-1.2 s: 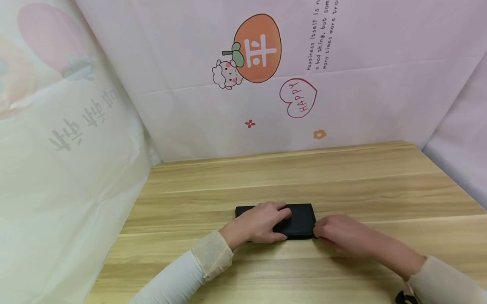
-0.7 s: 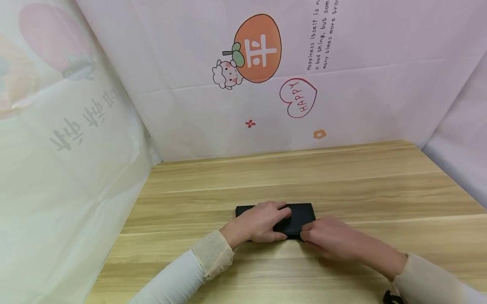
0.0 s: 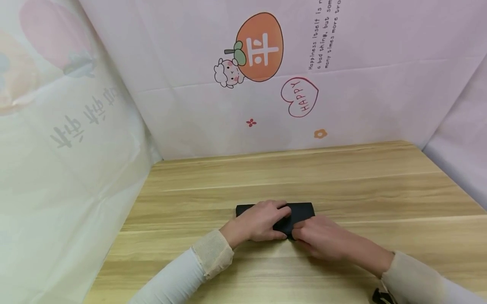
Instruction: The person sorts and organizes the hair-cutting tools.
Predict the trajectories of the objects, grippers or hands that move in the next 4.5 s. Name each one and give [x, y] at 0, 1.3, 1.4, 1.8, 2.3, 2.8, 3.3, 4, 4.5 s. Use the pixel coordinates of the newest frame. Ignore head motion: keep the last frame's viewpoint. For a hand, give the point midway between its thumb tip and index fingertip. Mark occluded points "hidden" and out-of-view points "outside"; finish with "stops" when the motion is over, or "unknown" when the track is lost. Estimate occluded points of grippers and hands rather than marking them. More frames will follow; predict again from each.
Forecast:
left hand: [293, 227] [301, 243] [301, 242] [294, 239] [266, 241] [241, 233] [238, 218] [239, 217] [241, 226]
right hand: [305, 245] [294, 221] stops

